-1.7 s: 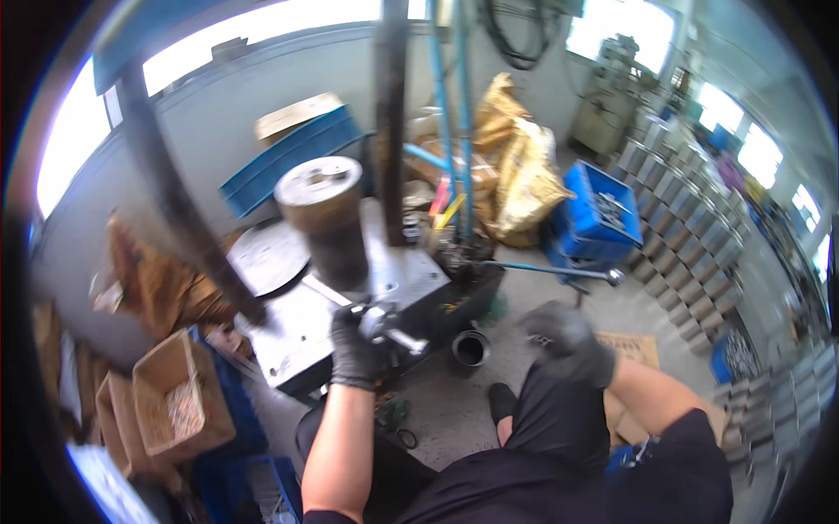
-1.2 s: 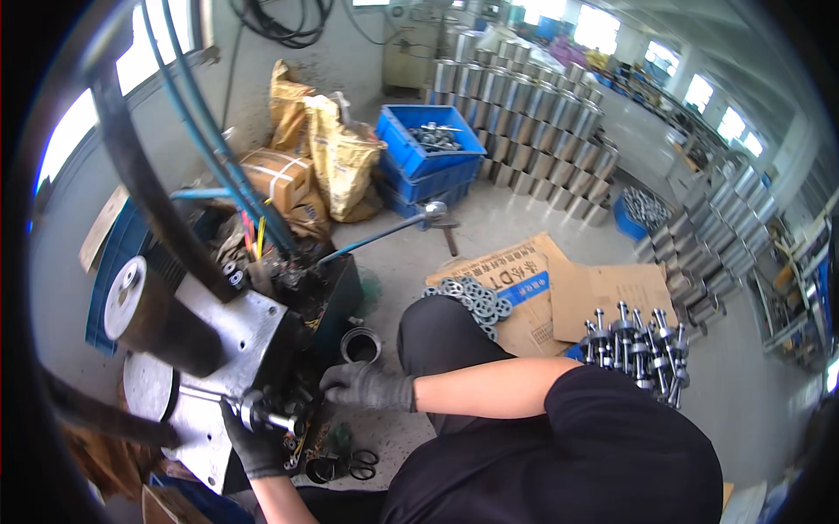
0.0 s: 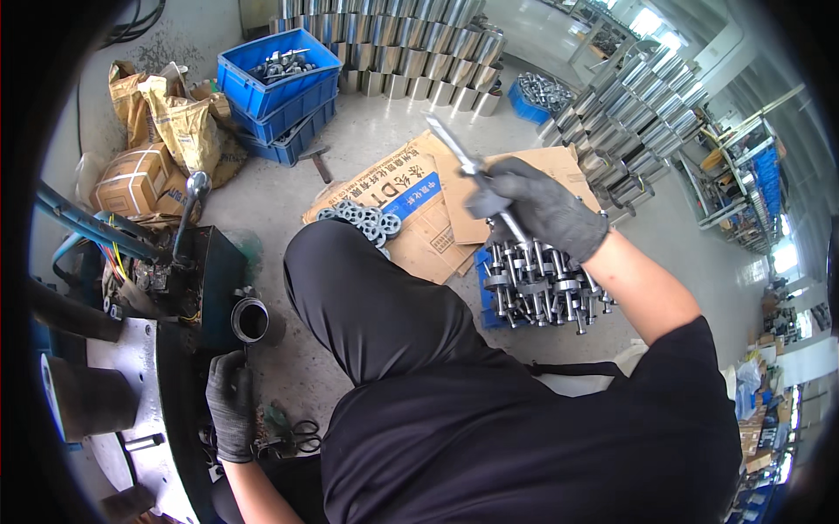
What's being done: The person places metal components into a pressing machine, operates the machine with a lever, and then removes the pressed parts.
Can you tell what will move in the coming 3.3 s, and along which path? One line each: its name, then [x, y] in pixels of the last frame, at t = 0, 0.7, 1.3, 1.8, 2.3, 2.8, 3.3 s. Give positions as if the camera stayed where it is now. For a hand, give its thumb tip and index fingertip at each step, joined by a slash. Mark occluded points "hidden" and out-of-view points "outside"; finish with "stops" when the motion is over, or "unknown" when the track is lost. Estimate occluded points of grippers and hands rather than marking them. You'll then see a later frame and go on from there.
steel shaft with fitted wheel: [485, 191] [564, 227] hidden hidden hidden hidden hidden
left hand: [244, 371]/[243, 359] [263, 387]/[257, 370] [268, 398]/[259, 386] [231, 405]/[216, 390] outside [464, 505]/[468, 503] outside
right hand: [495, 178]/[482, 180] [551, 229]/[559, 208] [515, 212]/[521, 196] [418, 191]/[414, 174] [210, 298]/[206, 293] [230, 309]/[226, 317] [225, 297]/[228, 291]

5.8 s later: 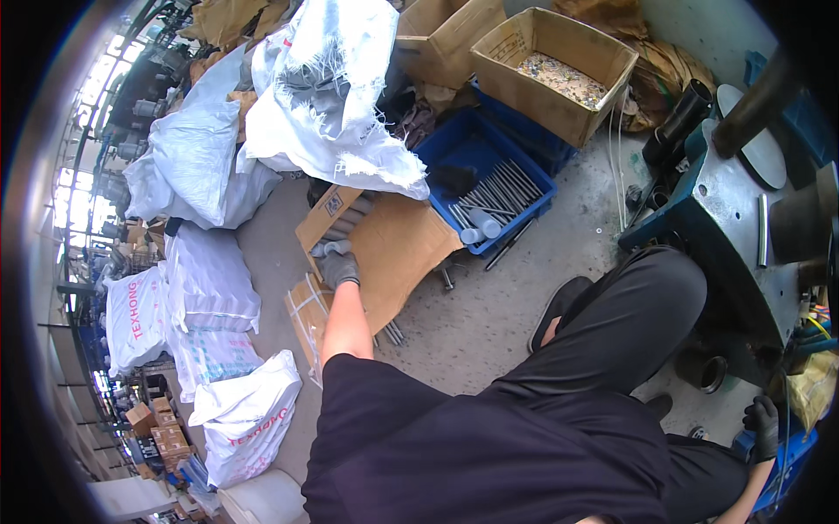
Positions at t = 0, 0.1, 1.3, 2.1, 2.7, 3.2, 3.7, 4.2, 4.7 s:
translucent plastic bearing tube: [333, 249] [343, 255] [454, 310] [369, 261] [757, 342] [767, 307] [800, 287] [801, 299] [830, 317]
round plastic tube cap: hidden hidden hidden hidden hidden hidden [751, 268] [739, 286] [750, 281]
left hand: [343, 252]/[325, 252] [351, 255]/[333, 257] [446, 319]/[445, 313] [357, 272]/[355, 263] [776, 330]/[773, 323] [772, 284]/[774, 276] [767, 260]/[762, 259] [754, 261]/[749, 278] [758, 247]/[760, 276]
right hand: [758, 404]/[756, 399] [758, 409]/[756, 405] [750, 370]/[755, 349] [722, 413]/[728, 389] [733, 346]/[740, 327] [776, 327]/[768, 314] [809, 291]/[814, 294] [795, 282]/[815, 270] unknown

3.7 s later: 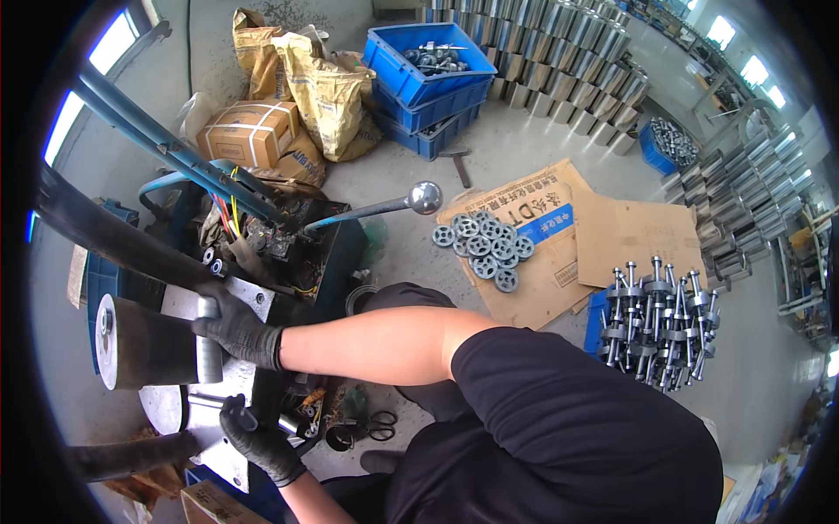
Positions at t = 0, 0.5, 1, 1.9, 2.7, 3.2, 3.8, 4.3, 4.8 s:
translucent plastic bearing tube: [208, 343] [218, 316] [178, 362] [271, 387] [284, 403] outside outside hidden hidden
round plastic tube cap: [245, 419] [265, 426] [254, 424] hidden hidden hidden outside hidden hidden
stack of ball bearings: [208, 343] hidden hidden [217, 327] stops
left hand: [226, 412]/[230, 396] [238, 425]/[252, 410] [227, 433]/[242, 404] [238, 409]/[242, 401] [283, 419]/[262, 404] outside outside outside outside
right hand: [201, 327]/[200, 296] [212, 345]/[184, 316] [188, 367]/[156, 303] [270, 377]/[259, 362] [268, 395]/[261, 386] [358, 329]/[343, 324] [340, 277]/[334, 274] [330, 240]/[332, 236] [334, 260]/[337, 256]

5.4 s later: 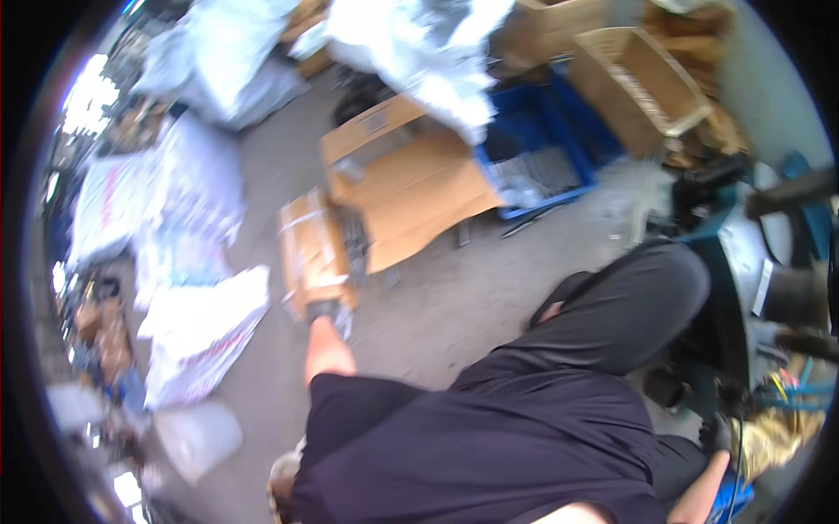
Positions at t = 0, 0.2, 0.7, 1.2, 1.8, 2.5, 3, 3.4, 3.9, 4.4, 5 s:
translucent plastic bearing tube: hidden hidden hidden hidden hidden hidden hidden hidden hidden [592, 241] [750, 343]
clear plastic carton liner: [328, 314] [306, 314] [316, 314] [330, 322] [312, 311] [312, 311] hidden hidden hidden hidden hidden
left hand: [314, 291]/[311, 295] [294, 313]/[290, 318] [291, 284]/[288, 281] [330, 290]/[331, 285] [330, 284]/[329, 285] [326, 282]/[325, 285] [322, 279]/[321, 283] [316, 280]/[315, 284] [330, 269]/[325, 274] [587, 246]/[583, 249] [753, 361]/[763, 342]
right hand: [713, 410]/[710, 410] [715, 407]/[711, 410] [713, 406]/[711, 407] [713, 407]/[708, 408] [709, 420]/[707, 423] [710, 424]/[709, 427] [707, 426]/[705, 425] [697, 412]/[697, 408] [669, 411]/[675, 395] [708, 374]/[716, 353] [737, 342]/[738, 337]

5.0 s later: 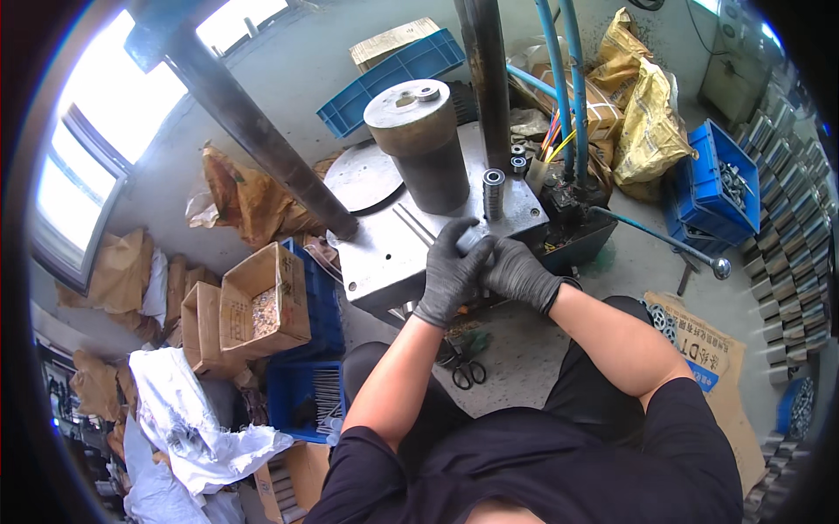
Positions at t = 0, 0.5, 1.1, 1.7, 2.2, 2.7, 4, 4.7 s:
translucent plastic bearing tube: [473, 241] [467, 277] [464, 220] [449, 221] [448, 182] [439, 243] [175, 452] hidden
stack of ball bearings: hidden [468, 277] [463, 223] [450, 224] [450, 211] stops
left hand: [490, 242]/[474, 218] [449, 234]/[455, 243] [442, 243]/[438, 234] [438, 249]/[434, 240] [416, 232]/[420, 227] [402, 231]/[416, 221] [179, 448]/[166, 450] [182, 442]/[172, 438]
right hand: [469, 266]/[473, 253] [468, 291]/[457, 287] [460, 223]/[470, 189] [451, 234]/[436, 200] [445, 194]/[444, 155] [445, 237]/[451, 221] [524, 294]/[512, 278] [547, 279]/[540, 268]

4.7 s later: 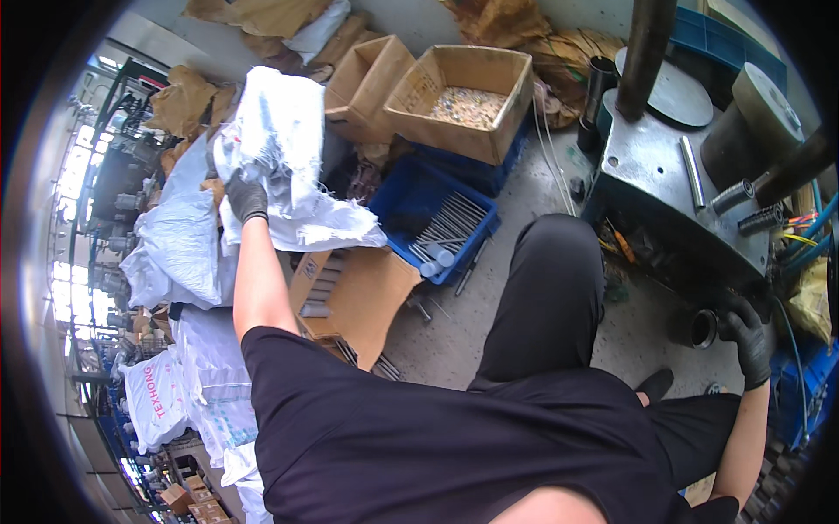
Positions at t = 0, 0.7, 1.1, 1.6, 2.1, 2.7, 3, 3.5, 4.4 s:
plain steel shaft: [471, 269] [471, 269] [501, 254] [499, 271] [562, 226] [822, 293] [818, 306] [809, 297] hidden
single ball bearing: hidden hidden hidden hidden [771, 217] [784, 229] [768, 254] [773, 255] hidden
left hand: [250, 179]/[241, 169] [473, 287]/[471, 274] [480, 279]/[475, 272] [482, 282]/[476, 273] [488, 228]/[484, 210] [718, 261]/[718, 249] [723, 281]/[722, 287] [724, 280]/[722, 279] [661, 313]/[673, 305]
right hand: [732, 316]/[729, 301] [742, 319]/[743, 306] [748, 317]/[749, 306] [767, 265]/[776, 250] [765, 227]/[775, 214] [777, 233]/[782, 224] [773, 260]/[772, 244] [781, 263]/[776, 248] [742, 425]/[733, 429]

